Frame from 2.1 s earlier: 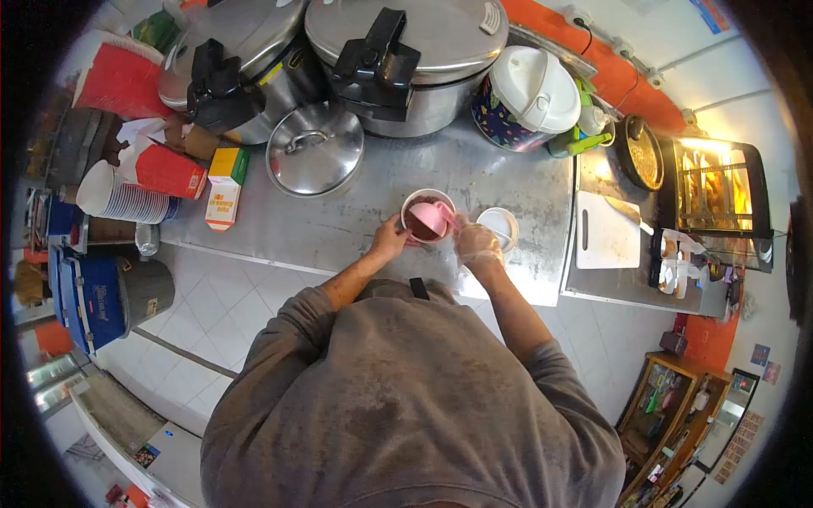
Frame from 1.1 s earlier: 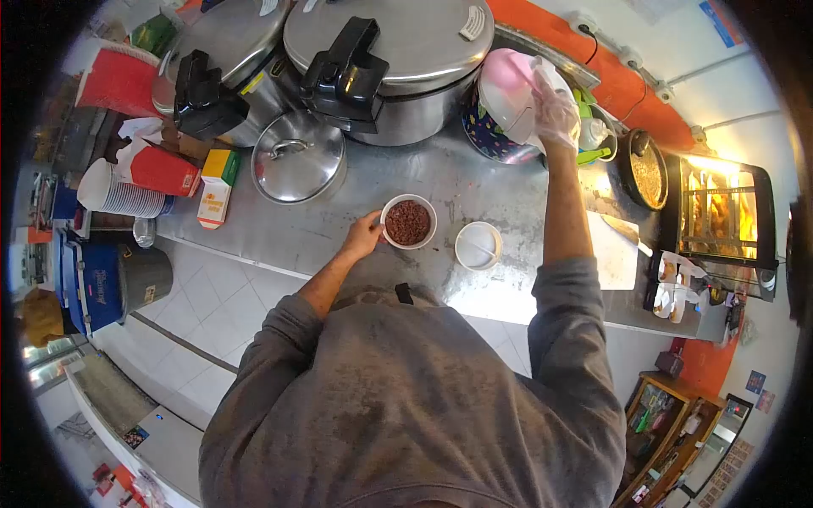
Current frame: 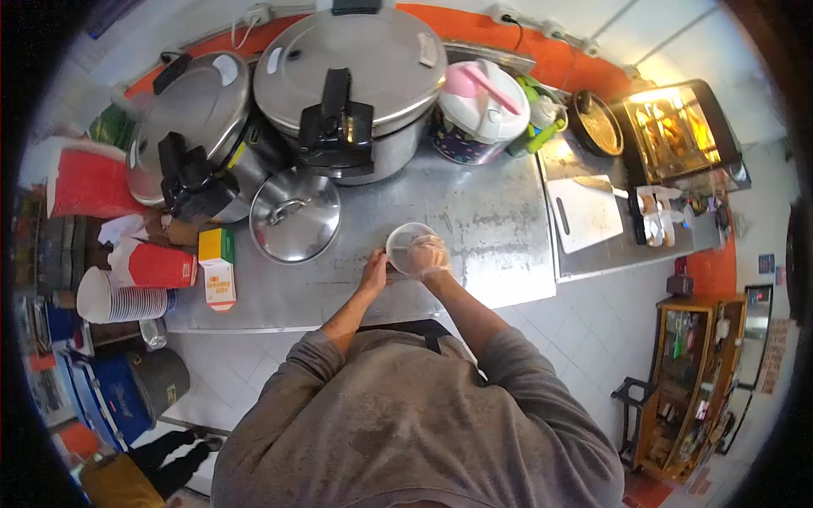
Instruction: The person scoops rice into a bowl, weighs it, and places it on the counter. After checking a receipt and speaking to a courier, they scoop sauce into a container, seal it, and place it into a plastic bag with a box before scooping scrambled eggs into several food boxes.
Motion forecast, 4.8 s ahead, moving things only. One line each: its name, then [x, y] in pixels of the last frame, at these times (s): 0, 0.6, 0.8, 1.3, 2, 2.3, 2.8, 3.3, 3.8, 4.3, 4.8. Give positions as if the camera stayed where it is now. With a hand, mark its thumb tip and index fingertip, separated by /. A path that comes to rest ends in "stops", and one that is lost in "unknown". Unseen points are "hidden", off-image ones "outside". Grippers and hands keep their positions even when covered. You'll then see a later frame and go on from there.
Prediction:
paper rice bowl: [409, 251] [498, 273] [586, 307] [652, 309] [695, 224] [691, 212] stops
white divided bowl insert: [413, 248] [510, 274] [597, 310] [658, 310] [699, 224] [694, 212] stops
left hand: [391, 256]/[388, 252] [471, 261]/[470, 256] [580, 316]/[580, 297] [649, 308]/[645, 300] [697, 227]/[691, 226] [692, 214]/[688, 213] [693, 242]/[690, 232] [700, 239]/[698, 230] [714, 193]/[719, 186] [699, 227]/[698, 220] [706, 212]/[703, 207]
right hand: [410, 255]/[416, 244] [527, 295]/[542, 264] [593, 323]/[606, 300] [657, 319]/[654, 316] [634, 359]/[629, 363] [676, 337]/[672, 338] [697, 279]/[694, 279] [705, 250]/[703, 249] [714, 211]/[711, 209] [695, 177]/[693, 175] [703, 191]/[699, 190]

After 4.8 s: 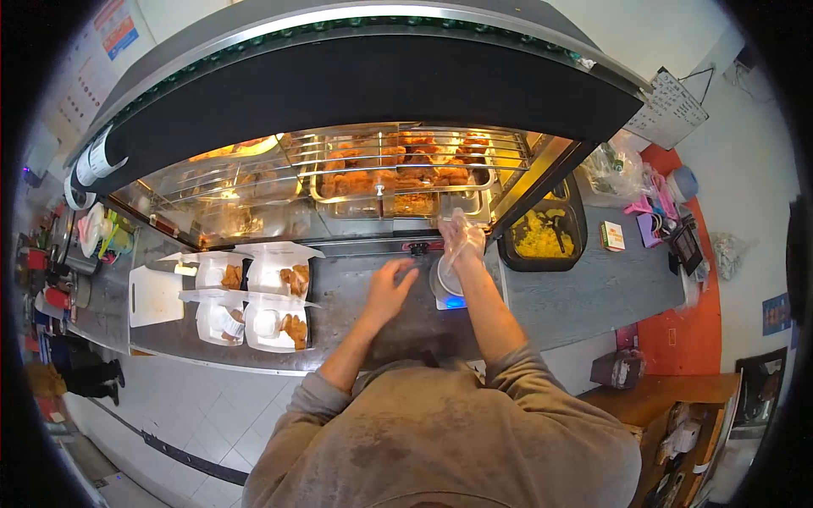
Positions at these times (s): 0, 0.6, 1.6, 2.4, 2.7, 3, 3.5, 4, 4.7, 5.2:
small steel sauce pan: [459, 210] [463, 223] [388, 313] stops
steel pan lid: [459, 203] [464, 216] [390, 318] stops
long printed receipt: hidden hidden hidden [702, 467] [702, 467] [702, 467] [706, 468] [701, 462] [738, 450] [733, 416]
left hand: [415, 274]/[411, 262] [455, 227]/[455, 223] [368, 321]/[360, 322] outside outside [678, 498]/[687, 494] [702, 476]/[710, 468] [694, 468]/[700, 460] [734, 452]/[742, 447] [728, 422]/[731, 412]
right hand: [457, 213]/[458, 213] [500, 222]/[490, 225] [437, 344]/[445, 332] outside outside outside outside [667, 480]/[665, 480] [676, 470]/[673, 470] [664, 478]/[662, 478]

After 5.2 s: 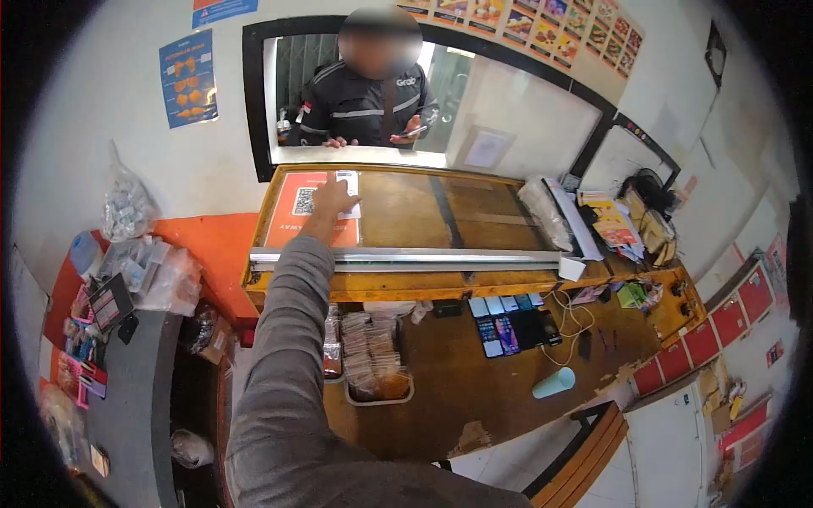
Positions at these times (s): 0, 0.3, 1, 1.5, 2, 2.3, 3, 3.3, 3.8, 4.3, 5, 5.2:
long printed receipt: [347, 190] [346, 207] hidden hidden hidden hidden hidden hidden hidden hidden hidden hidden
left hand: [361, 203]/[346, 192] [355, 253]/[342, 237] unknown
right hand: [446, 376]/[445, 379] [447, 422]/[445, 424] outside unknown

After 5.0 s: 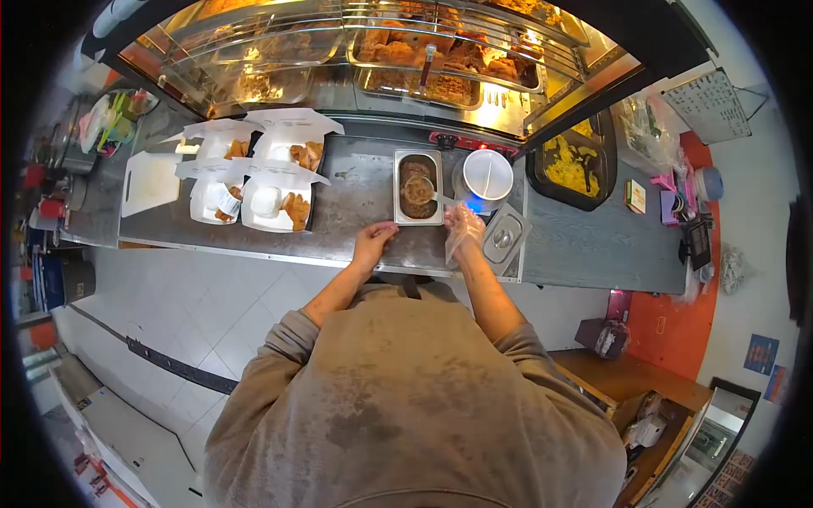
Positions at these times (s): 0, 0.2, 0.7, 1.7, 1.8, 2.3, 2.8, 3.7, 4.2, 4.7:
small steel sauce pan: [418, 187] [418, 187] [418, 187] [418, 187] [418, 187] [418, 187] [418, 187] [418, 187] [418, 187] [435, 171]
steel pan lid: [503, 237] [503, 237] [503, 237] [503, 237] [503, 237] [503, 237] [503, 237] [433, 186] [418, 186] [438, 164]
small green sauce scoop: [420, 190] [423, 192] [425, 180] [503, 179] [505, 178] [510, 179] [425, 195] [407, 203] hidden hidden
left hand: [393, 228]/[395, 226] [394, 230]/[395, 227] [394, 233]/[395, 228] [392, 241]/[392, 235] [391, 240]/[391, 235] [392, 238]/[392, 234] [388, 232]/[391, 229] [384, 223]/[389, 221] [394, 222]/[397, 215] [416, 208]/[420, 201]
right hand: [460, 205]/[459, 206] [461, 204]/[459, 205] [473, 198]/[469, 197] [511, 193]/[512, 187] [513, 195]/[514, 189] [544, 198]/[541, 194] [458, 207]/[455, 205] [439, 186]/[439, 182] [453, 225]/[457, 219] [472, 207]/[468, 197]

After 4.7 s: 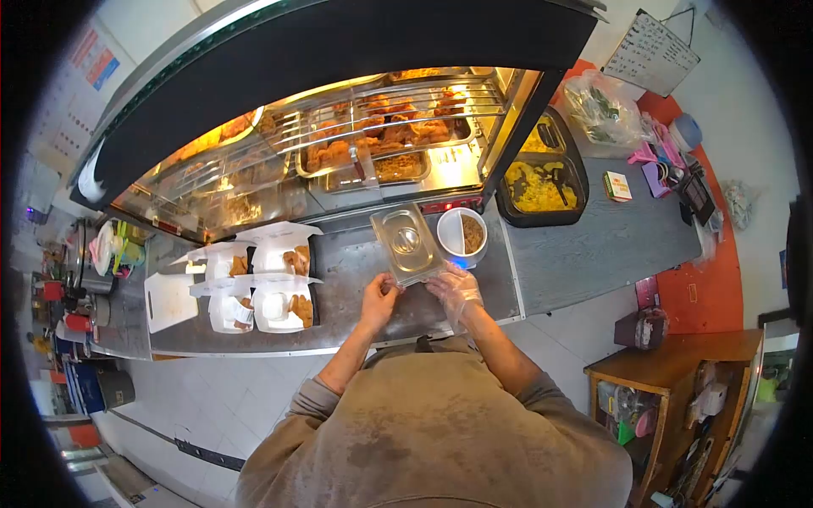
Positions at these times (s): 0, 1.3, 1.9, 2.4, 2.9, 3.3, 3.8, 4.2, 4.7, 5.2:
small steel sauce pan: [406, 246] [481, 156] [490, 160] [483, 157] [481, 163] [487, 160] hidden hidden hidden hidden
steel pan lid: [405, 240] [456, 164] [458, 161] [453, 157] [451, 161] [456, 159] hidden hidden hidden hidden
left hand: [397, 287]/[398, 279] [436, 185]/[436, 180] [440, 182]/[442, 178] [430, 173]/[431, 169] [433, 180]/[437, 171] [426, 168]/[425, 157] [399, 209]/[397, 199] [361, 264]/[358, 252] [384, 266]/[387, 259] [439, 236]/[433, 240]
right hand: [444, 271]/[440, 262] [499, 177]/[480, 175] [486, 176]/[487, 181] [476, 166]/[476, 168] [469, 168]/[472, 163] [468, 160]/[470, 157] [436, 165]/[424, 160] [410, 165]/[403, 154] [503, 225]/[507, 226] [487, 216]/[485, 229]

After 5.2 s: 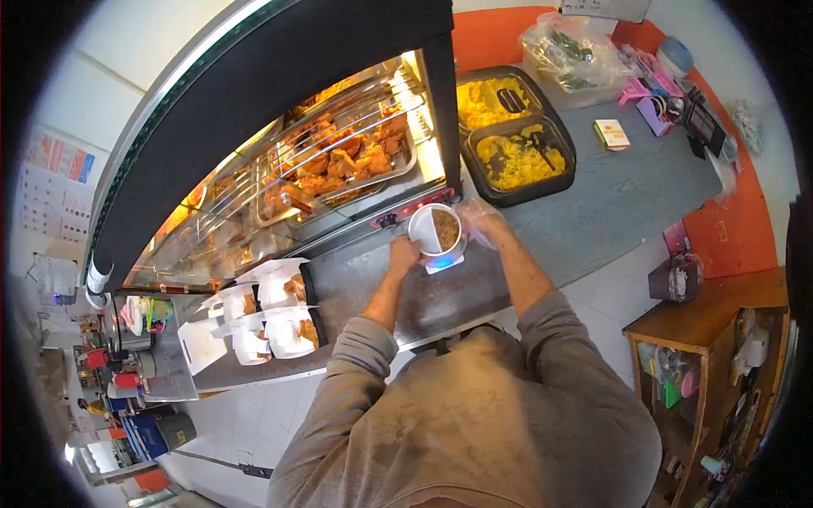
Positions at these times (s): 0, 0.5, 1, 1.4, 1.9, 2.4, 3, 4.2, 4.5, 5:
paper rice bowl: [434, 230] [539, 239] [627, 159] stops
white divided bowl insert: [434, 229] [540, 237] [628, 158] stops
printed order ticket: hidden hidden hidden hidden [98, 270] [98, 271] [181, 323] [604, 185] [617, 175] [623, 174]
left hand: [418, 238]/[415, 242] [522, 237]/[521, 241] [624, 192]/[611, 192] [447, 229]/[463, 248] [98, 317]/[97, 311] [101, 282]/[96, 292] [207, 343]/[173, 321] [603, 191]/[600, 172] [618, 189]/[608, 174] [622, 186]/[611, 174]
right hand: [455, 210]/[457, 223] [582, 252]/[578, 249] [599, 353]/[595, 354] [566, 276]/[563, 273] [416, 253]/[417, 254] [416, 303]/[418, 300] [348, 290]/[351, 285] [675, 244]/[671, 248] [637, 166]/[633, 178] [636, 168]/[637, 183]

